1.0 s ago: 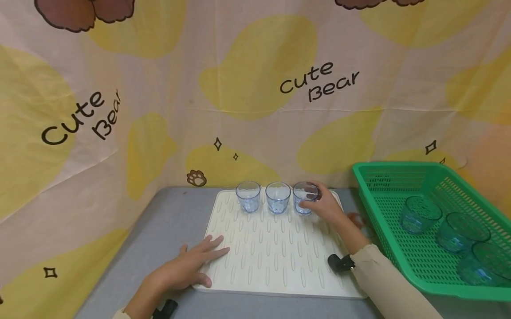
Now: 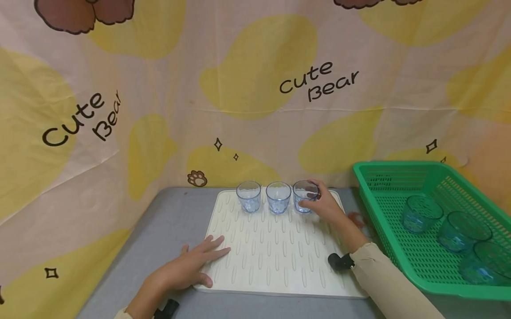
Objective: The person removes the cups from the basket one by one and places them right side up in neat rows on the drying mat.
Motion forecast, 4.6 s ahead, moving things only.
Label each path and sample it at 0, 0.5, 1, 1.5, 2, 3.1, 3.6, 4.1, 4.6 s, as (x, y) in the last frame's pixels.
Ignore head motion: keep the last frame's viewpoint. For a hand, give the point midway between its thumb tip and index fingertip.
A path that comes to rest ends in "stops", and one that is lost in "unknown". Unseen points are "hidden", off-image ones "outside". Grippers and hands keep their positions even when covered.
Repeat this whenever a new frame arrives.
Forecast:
clear blue cup: (421, 214) (421, 214) (421, 214) (421, 214) (421, 214) (421, 214) (421, 214) (414, 214) (406, 212)
right hand: (302, 191) (306, 191) (311, 198) (309, 210) (321, 218) (395, 177) (409, 194) (404, 203) (397, 208)

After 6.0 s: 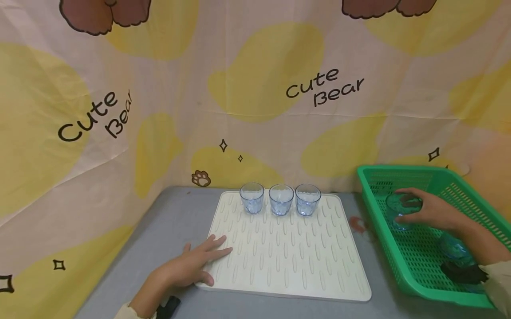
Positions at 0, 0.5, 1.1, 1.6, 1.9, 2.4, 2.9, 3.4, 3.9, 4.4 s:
clear blue cup: (402, 211) (401, 208) (401, 209) (400, 202) (398, 197) (397, 192) (393, 187) (382, 193) (365, 197) (349, 206)
right hand: (393, 206) (392, 204) (391, 205) (391, 199) (389, 194) (389, 187) (384, 182) (374, 186) (357, 193) (339, 203)

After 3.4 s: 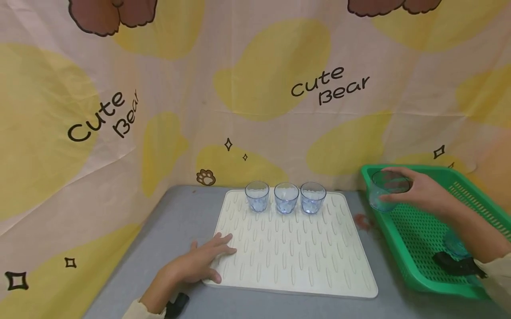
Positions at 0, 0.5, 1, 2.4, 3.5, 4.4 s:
clear blue cup: (389, 191) (373, 195) (357, 204) (319, 223) (296, 227) (272, 226)
right hand: (380, 184) (362, 191) (346, 201) (308, 221) (285, 226) (262, 222)

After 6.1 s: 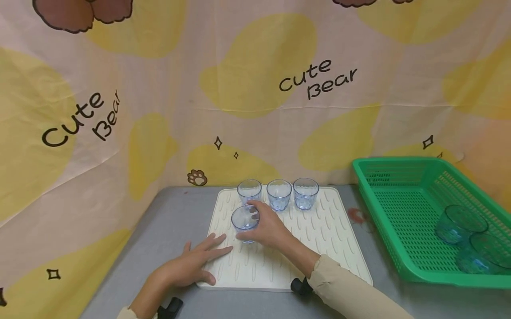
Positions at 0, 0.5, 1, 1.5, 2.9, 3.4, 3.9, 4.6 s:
clear blue cup: (482, 255) (482, 255) (482, 255) (482, 255) (482, 255) (482, 255) (464, 251) (429, 240)
right hand: (239, 219) (256, 216) (285, 218) (326, 213) (469, 209) unknown

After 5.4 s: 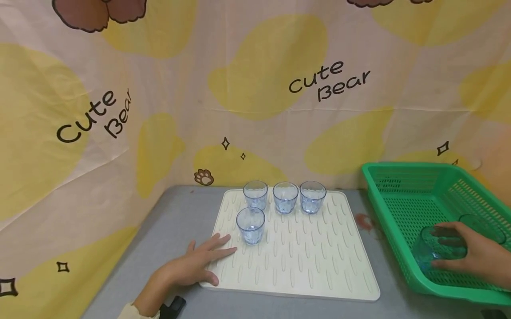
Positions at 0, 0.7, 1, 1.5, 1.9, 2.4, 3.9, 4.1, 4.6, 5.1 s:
clear blue cup: (438, 249) (439, 247) (438, 246) (438, 243) (444, 238) (444, 236) (434, 233) (425, 234) (414, 235) (407, 236)
right hand: (430, 244) (427, 238) (426, 238) (427, 235) (434, 230) (432, 229) (423, 224) (416, 226) (402, 227) (396, 228)

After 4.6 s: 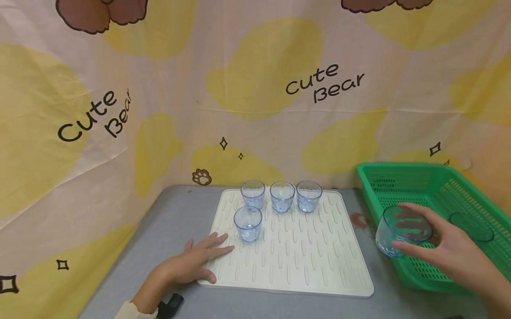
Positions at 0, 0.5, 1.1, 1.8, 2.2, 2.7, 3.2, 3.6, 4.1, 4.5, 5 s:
clear blue cup: (403, 230) (396, 231) (370, 237) (338, 245) (324, 241) (311, 235) (300, 231) (291, 229) (284, 226) stops
right hand: (395, 225) (389, 226) (359, 232) (327, 240) (315, 237) (302, 231) (291, 227) (283, 225) (277, 222) stops

